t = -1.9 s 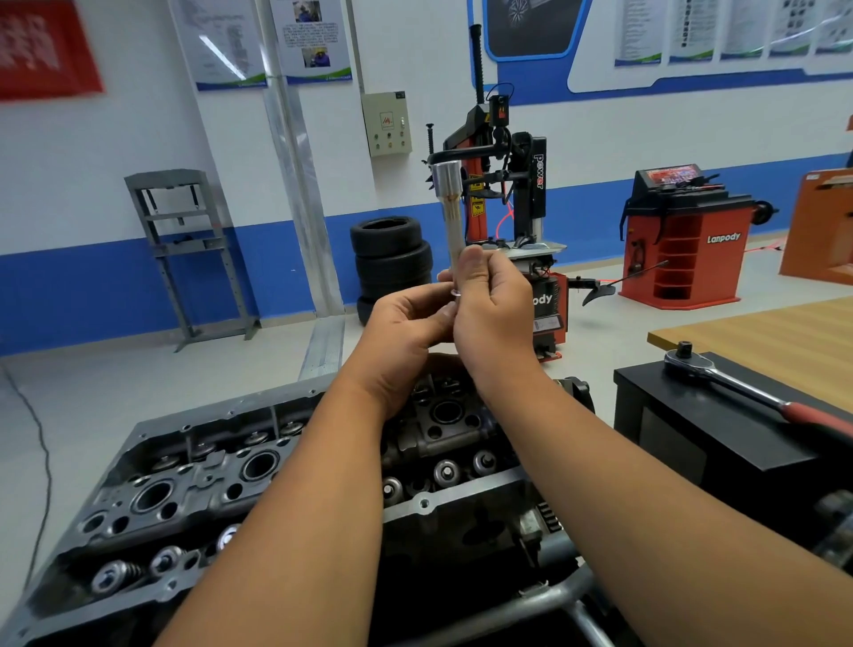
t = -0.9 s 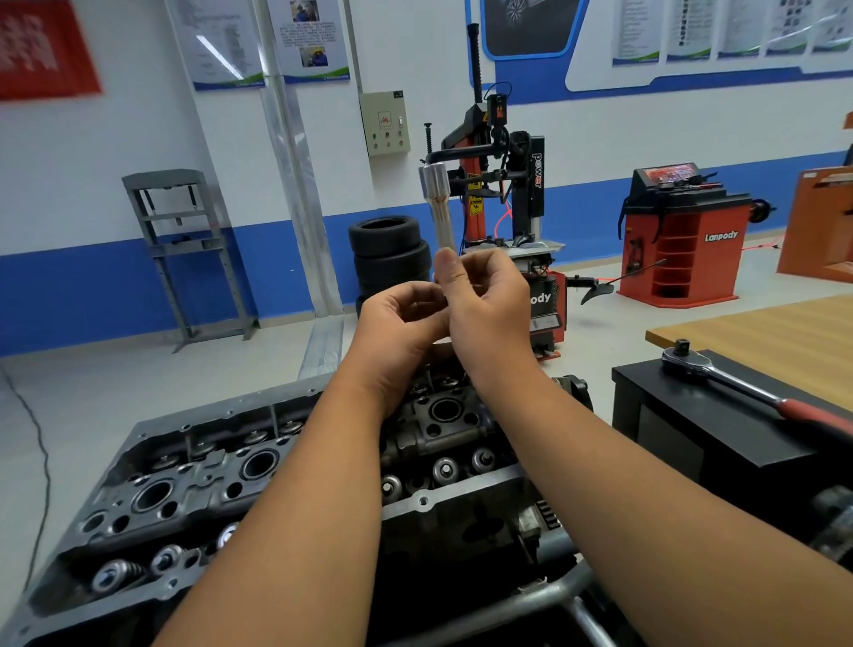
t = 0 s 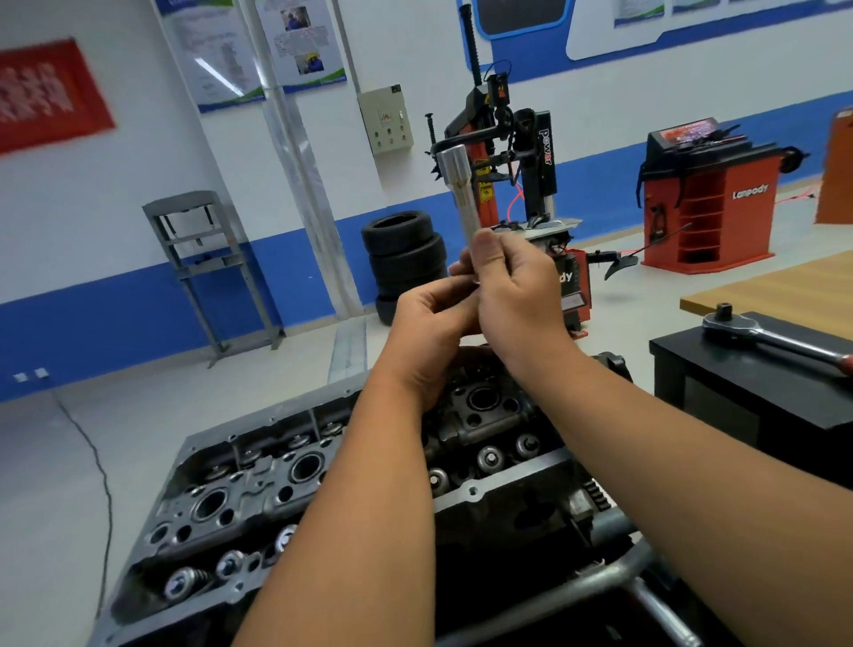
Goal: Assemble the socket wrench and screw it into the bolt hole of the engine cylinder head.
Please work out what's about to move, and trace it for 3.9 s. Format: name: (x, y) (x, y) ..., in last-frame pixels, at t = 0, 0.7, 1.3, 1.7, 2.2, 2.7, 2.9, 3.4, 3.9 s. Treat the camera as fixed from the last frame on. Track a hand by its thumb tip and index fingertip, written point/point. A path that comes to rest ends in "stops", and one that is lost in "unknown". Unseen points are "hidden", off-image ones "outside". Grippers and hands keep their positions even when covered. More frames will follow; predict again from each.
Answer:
right hand: (477, 228)/(460, 263) (465, 233)/(462, 261) (472, 229)/(466, 256) (474, 227)/(470, 254) (459, 235)/(469, 261) (481, 227)/(470, 260) (460, 232)/(471, 257) (477, 229)/(461, 261) (464, 231)/(466, 257)

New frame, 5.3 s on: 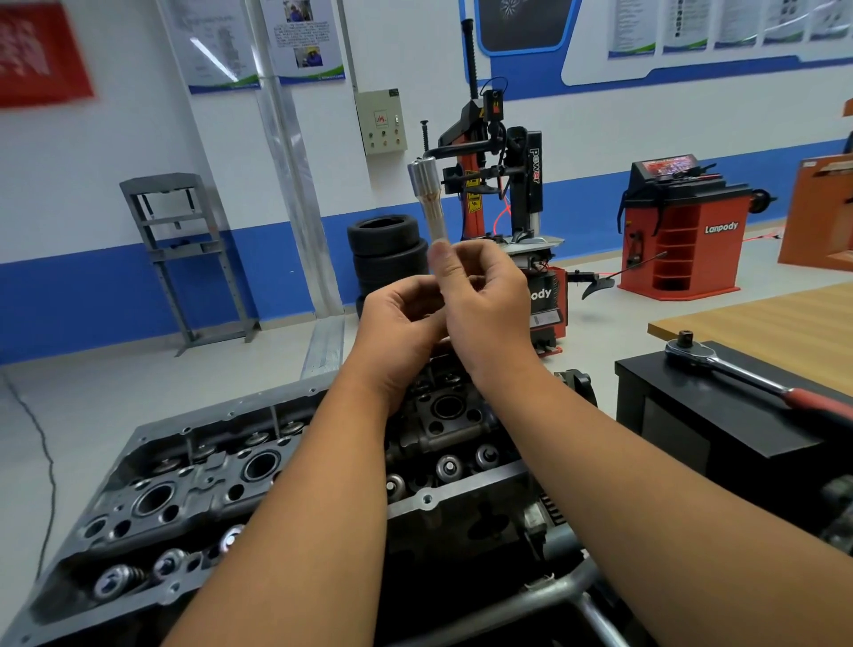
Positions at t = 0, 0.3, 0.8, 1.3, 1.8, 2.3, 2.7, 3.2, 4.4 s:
chrome socket extension bar: (436, 229) (451, 227) (438, 233) (475, 226) (462, 225) (436, 233) (438, 231) (447, 227) (453, 231)
left hand: (463, 304)/(464, 283) (462, 303)/(469, 279) (460, 309)/(461, 289) (468, 317)/(473, 299) (471, 319)/(486, 306) (466, 319)/(472, 300) (461, 315)/(457, 306) (456, 301)/(465, 294) (460, 303)/(471, 294)
right hand: (435, 241)/(434, 266) (456, 235)/(437, 262) (426, 249)/(438, 267) (455, 229)/(451, 269) (478, 226)/(448, 260) (428, 243)/(443, 267) (434, 240)/(443, 268) (462, 233)/(443, 272) (463, 236)/(439, 268)

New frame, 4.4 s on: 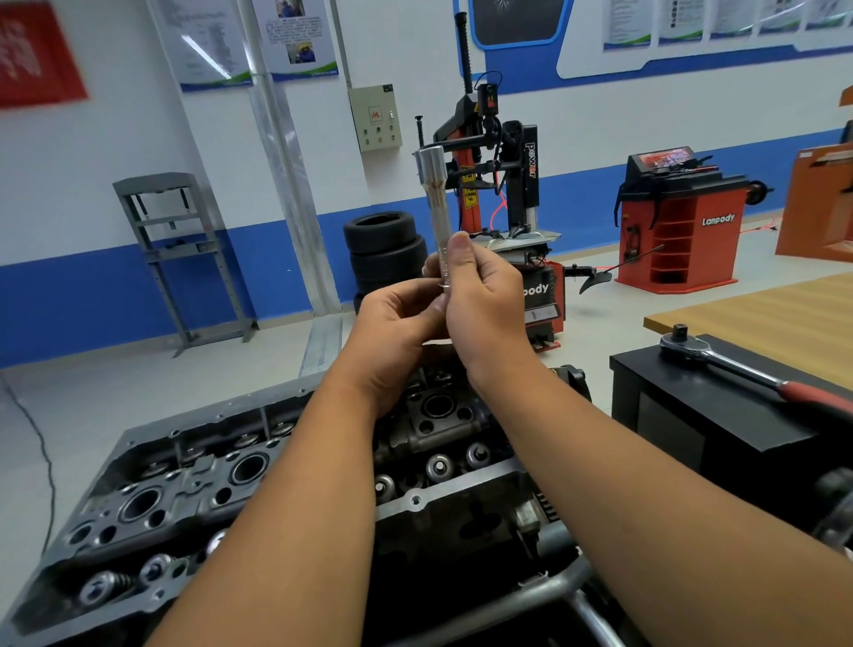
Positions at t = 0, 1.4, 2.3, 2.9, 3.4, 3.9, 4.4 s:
left hand: (451, 300)/(461, 291) (456, 317)/(462, 300) (458, 320)/(472, 299) (454, 319)/(456, 302) (460, 311)/(471, 294) (457, 311)/(459, 296) (451, 313)/(451, 302)
right hand: (452, 232)/(428, 265) (435, 236)/(425, 269) (448, 231)/(424, 264) (430, 232)/(437, 260) (455, 225)/(431, 262) (445, 231)/(435, 261) (426, 236)/(433, 258)

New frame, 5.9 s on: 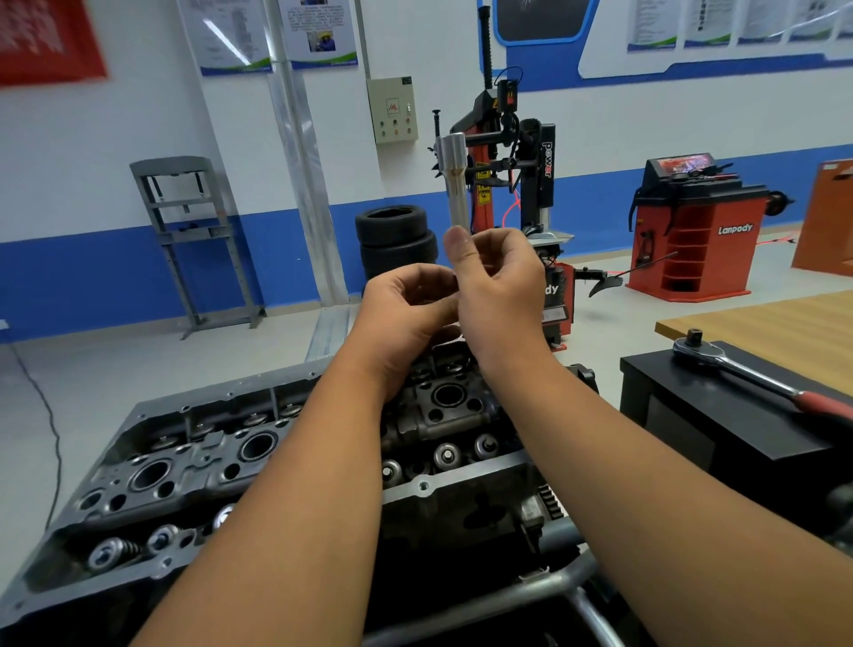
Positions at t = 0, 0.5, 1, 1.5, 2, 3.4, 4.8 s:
chrome socket extension bar: (458, 213) (462, 213) (448, 215) (459, 212) (461, 216) outside hidden
long dark bolt: hidden hidden hidden (474, 345) (435, 313) (572, 251) outside
left hand: (467, 296)/(463, 284) (467, 293)/(470, 269) (465, 290)/(457, 278) (447, 279)/(454, 290) (427, 302)/(444, 303) (586, 251)/(599, 267) outside
right hand: (452, 222)/(461, 246) (472, 219)/(447, 247) (449, 226)/(450, 251) (453, 223)/(440, 268) (476, 216)/(452, 276) outside/(700, 28) outside

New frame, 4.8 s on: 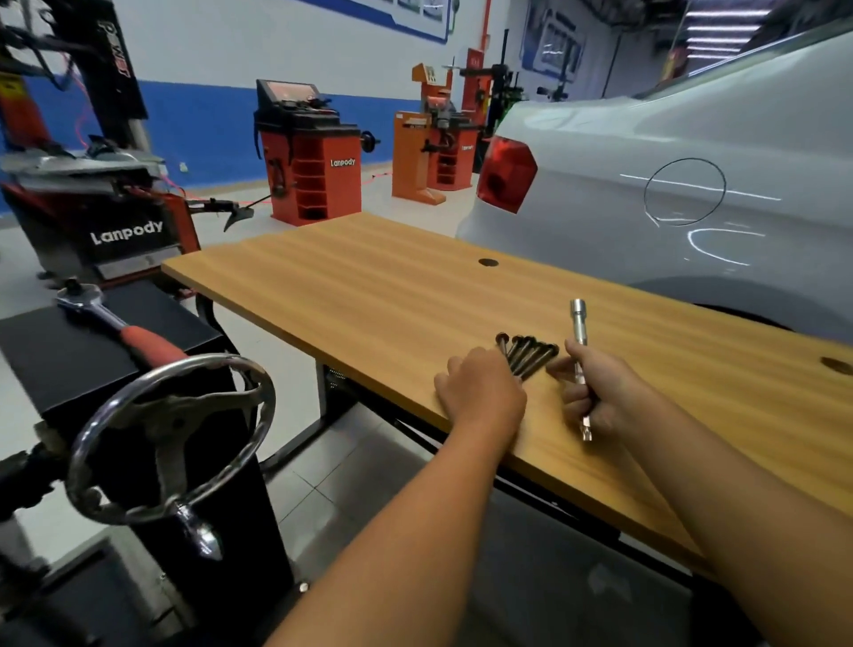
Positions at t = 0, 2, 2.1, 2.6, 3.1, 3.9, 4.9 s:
red-handled ratchet wrench: (120, 327) (2, 321) outside hidden hidden hidden hidden
right hand: (566, 343)/(549, 370) outside outside unknown

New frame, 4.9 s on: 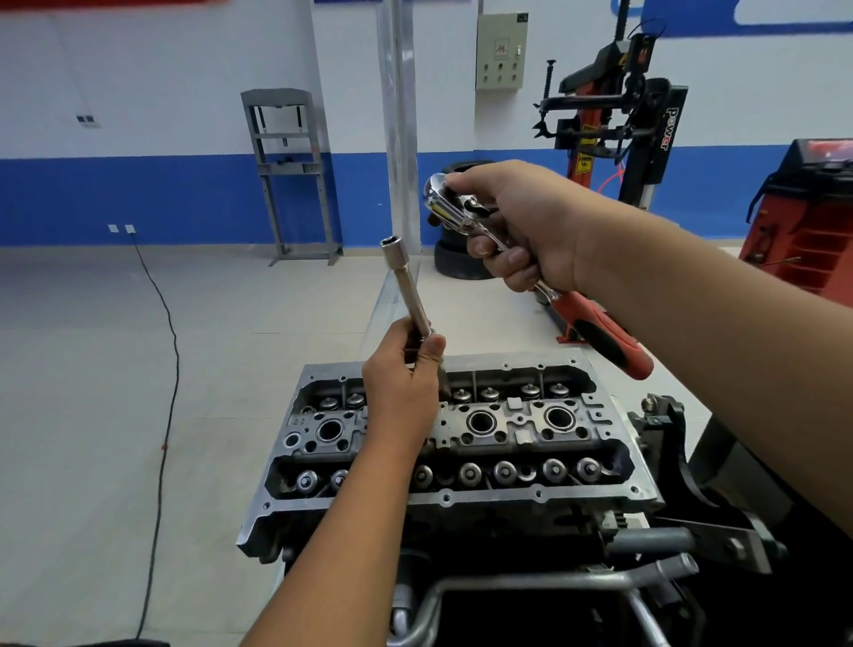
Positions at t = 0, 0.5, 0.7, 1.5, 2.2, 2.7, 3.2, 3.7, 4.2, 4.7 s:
chrome socket extension bar: (420, 315) (418, 315) (430, 317) (445, 325) (439, 326) (456, 329) (452, 329) (452, 291) (461, 272) (466, 271)
red-handled ratchet wrench: (544, 287) (545, 289) (540, 295) (556, 228) (566, 283) (595, 292) (578, 255) (564, 237) (584, 308) (602, 291)
left hand: (436, 330)/(438, 332) (431, 331)/(439, 335) (448, 336)/(446, 333) (464, 353)/(444, 363) (462, 350)/(451, 350) (471, 354)/(458, 351) (465, 350)/(458, 362) (484, 285)/(454, 312) (465, 273)/(472, 294) (466, 282)/(476, 297)
right hand: (447, 182)/(452, 228) (449, 185)/(459, 231) (442, 192)/(456, 238) (428, 220)/(469, 245) (420, 223)/(442, 255) (454, 230)/(473, 260) (446, 224)/(486, 254) (428, 227)/(469, 258) (453, 218)/(479, 251) (467, 223)/(473, 246)

